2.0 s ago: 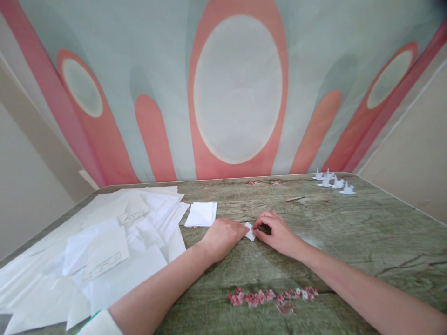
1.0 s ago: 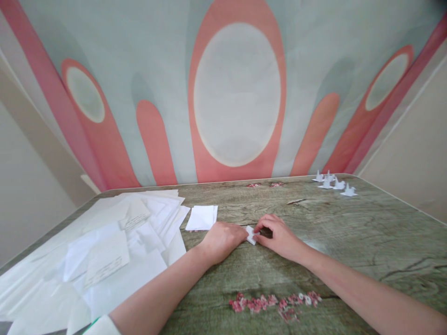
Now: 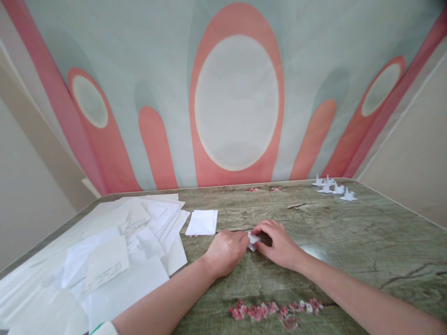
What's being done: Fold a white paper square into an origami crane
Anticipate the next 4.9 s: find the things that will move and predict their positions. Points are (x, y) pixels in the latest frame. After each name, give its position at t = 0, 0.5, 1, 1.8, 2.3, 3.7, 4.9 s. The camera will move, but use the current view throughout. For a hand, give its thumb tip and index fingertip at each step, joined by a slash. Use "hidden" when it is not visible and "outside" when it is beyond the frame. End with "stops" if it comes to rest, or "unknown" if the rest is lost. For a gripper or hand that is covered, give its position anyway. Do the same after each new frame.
left hand: (247, 246)/(245, 247) (248, 244)/(249, 244) (246, 239)/(246, 239) (246, 233)/(247, 236) (248, 235)/(249, 235) (248, 237)/(250, 232) (250, 238)/(253, 232)
right hand: (258, 244)/(254, 237) (259, 239)/(254, 236) (258, 240)/(256, 240) (257, 240)/(256, 237) (258, 240)/(258, 238) (258, 234)/(251, 235) (252, 233)/(252, 233)

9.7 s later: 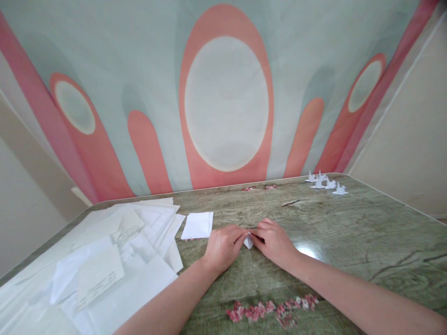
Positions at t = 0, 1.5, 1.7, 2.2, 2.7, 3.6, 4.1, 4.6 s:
left hand: (247, 236)/(250, 237) (249, 242)/(251, 239) (249, 242)/(251, 239) (250, 242)/(250, 241) (250, 242)/(244, 247) (252, 248)/(251, 247) (243, 247)/(254, 243) (239, 256)/(250, 250)

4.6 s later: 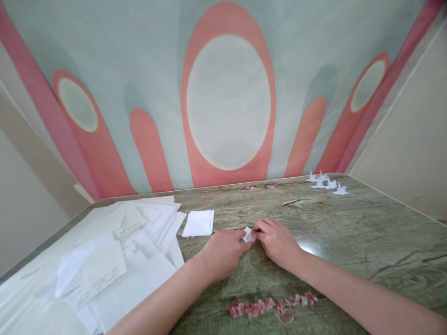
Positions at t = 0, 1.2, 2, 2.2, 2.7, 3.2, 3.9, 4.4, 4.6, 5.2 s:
left hand: (239, 253)/(250, 248) (244, 240)/(247, 236) (239, 237)/(242, 229) (239, 235)/(243, 230) (240, 234)/(242, 234) (242, 236)/(245, 233) (244, 236)/(248, 234) (247, 235)/(245, 231) stops
right hand: (256, 236)/(255, 240) (256, 239)/(248, 238) (252, 233)/(248, 235) stops

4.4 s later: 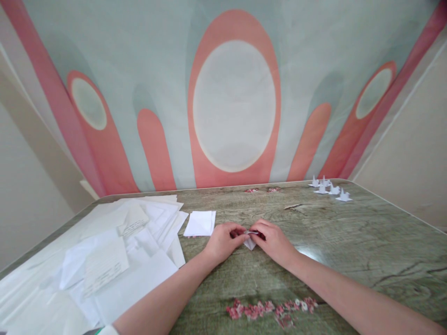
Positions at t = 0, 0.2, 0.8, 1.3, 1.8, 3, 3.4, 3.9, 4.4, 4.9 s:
left hand: (248, 237)/(247, 233) (249, 237)/(247, 234) (249, 238)/(248, 235) (248, 238)/(248, 235) (245, 238)/(247, 234) (245, 235)/(249, 236) (246, 240)/(249, 236) (246, 236)/(246, 238) stops
right hand: (251, 235)/(249, 236) (252, 235)/(249, 237) (254, 236)/(249, 236) (251, 233)/(248, 238) (251, 235)/(248, 237) (252, 235)/(246, 236) (253, 236)/(247, 235) (254, 237)/(246, 236) (255, 238)/(246, 237) (258, 242)/(243, 237)

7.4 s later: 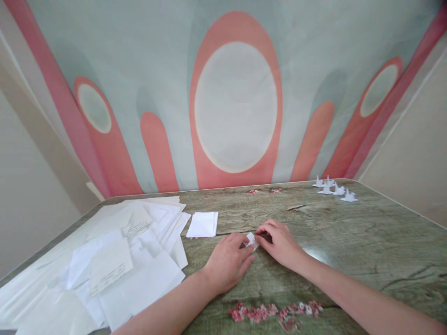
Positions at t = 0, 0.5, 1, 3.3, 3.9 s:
small folded white paper: (251, 241) (247, 243) (246, 242) (256, 229) (252, 236)
left hand: (253, 258)/(256, 251) (248, 253)/(250, 245) (246, 250)/(246, 240) (246, 214)/(243, 209) (247, 241)/(254, 242)

